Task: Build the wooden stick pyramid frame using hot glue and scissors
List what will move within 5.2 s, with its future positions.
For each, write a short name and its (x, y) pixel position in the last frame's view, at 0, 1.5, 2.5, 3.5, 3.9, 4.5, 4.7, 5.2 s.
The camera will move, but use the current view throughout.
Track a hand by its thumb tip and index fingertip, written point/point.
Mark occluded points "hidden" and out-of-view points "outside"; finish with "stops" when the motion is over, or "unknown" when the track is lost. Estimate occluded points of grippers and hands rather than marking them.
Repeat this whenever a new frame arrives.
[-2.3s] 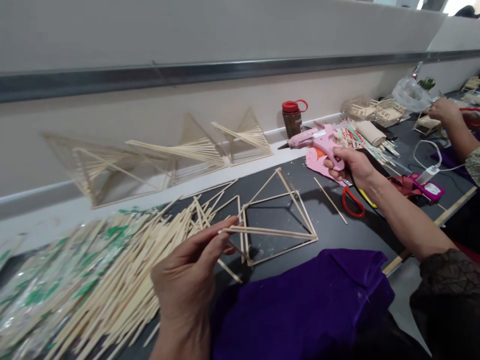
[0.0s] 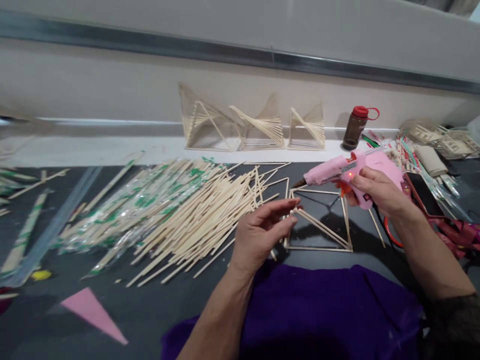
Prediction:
pink hot glue gun: (345, 169) (340, 182) stops
right hand: (347, 176)/(345, 186) (343, 187)/(346, 198) (344, 187)/(347, 198) (344, 190)/(346, 201) stops

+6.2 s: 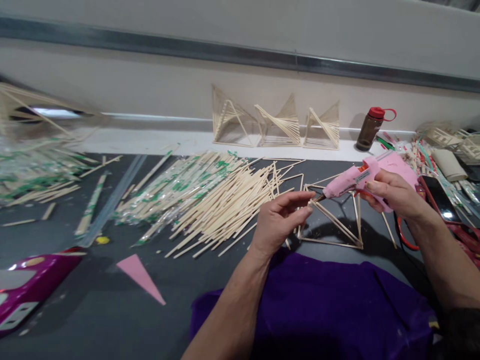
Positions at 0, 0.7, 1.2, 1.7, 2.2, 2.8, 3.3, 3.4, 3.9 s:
pink hot glue gun: (357, 177) (357, 178) (356, 177) (358, 177) (359, 177) (360, 176) (388, 160) (393, 167) (369, 183)
left hand: (314, 209)/(314, 197) (313, 210)/(313, 197) (313, 211)/(316, 199) (315, 211)/(315, 201) (315, 210)/(315, 204) (312, 212)/(313, 197) (305, 204)/(306, 193) (306, 204)/(306, 192) (313, 207)/(312, 195)
right hand: (361, 184)/(366, 194) (360, 183)/(362, 193) (360, 183)/(362, 193) (361, 183)/(365, 194) (361, 182)/(367, 193) (364, 182)/(366, 190) (396, 168)/(385, 177) (399, 172)/(389, 182) (372, 186)/(369, 195)

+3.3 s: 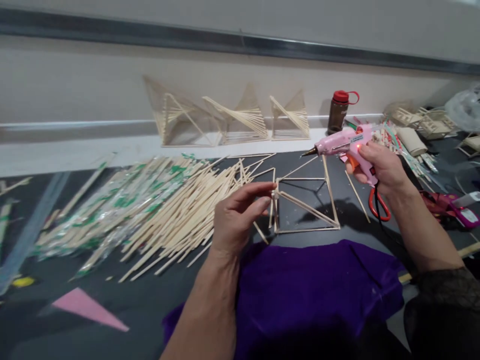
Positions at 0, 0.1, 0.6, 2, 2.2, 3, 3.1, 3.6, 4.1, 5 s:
pink hot glue gun: (349, 141) (356, 147) (339, 169) (387, 158) (381, 159) (377, 160) (376, 159) (376, 160) (375, 160) (367, 168)
left hand: (274, 196)/(275, 185) (275, 196)/(274, 184) (282, 198)/(281, 187) (282, 196)/(281, 186) (282, 195)/(281, 185) (284, 201)/(283, 186) (285, 202)/(284, 186) (285, 201)/(285, 187) (286, 201)/(287, 188) (286, 198)/(288, 191)
right hand: (356, 148)/(350, 159) (359, 152)/(354, 163) (336, 169)/(338, 178) (386, 156)/(382, 161) (383, 158)/(379, 161) (382, 171)/(379, 164) (383, 171)/(378, 165) (382, 172)/(380, 163) (381, 171)/(381, 163) (293, 201)/(295, 203)

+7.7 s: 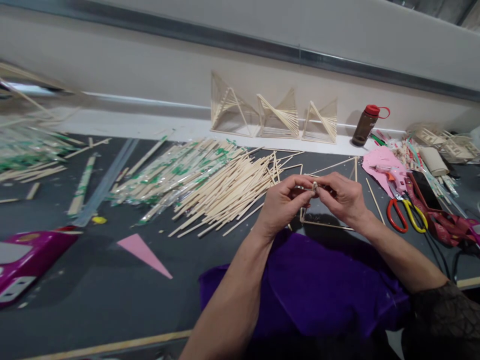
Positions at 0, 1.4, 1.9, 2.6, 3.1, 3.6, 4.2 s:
left hand: (317, 193)/(312, 191) (317, 195)/(313, 195) (317, 194)/(312, 195) (315, 193)/(315, 180) (313, 193)/(315, 182) stops

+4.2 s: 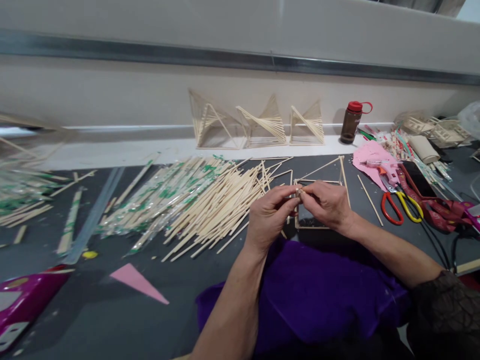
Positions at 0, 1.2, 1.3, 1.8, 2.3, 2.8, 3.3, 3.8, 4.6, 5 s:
left hand: (301, 198)/(302, 191) (302, 199)/(300, 190) (302, 200)/(300, 190) (297, 197)/(297, 187) (289, 187)/(282, 191) (299, 186)/(295, 187) (300, 186)/(298, 190) (301, 186)/(299, 191) (290, 185)/(294, 191) (298, 198)/(294, 190)
right hand: (302, 192)/(298, 198) (305, 195)/(307, 201) (303, 195)/(307, 201) (303, 195)/(305, 202) (305, 196)/(305, 203) (302, 197)/(305, 205) (301, 196)/(305, 205) (301, 196)/(304, 204) (300, 199)/(303, 206) (302, 198)/(300, 204)

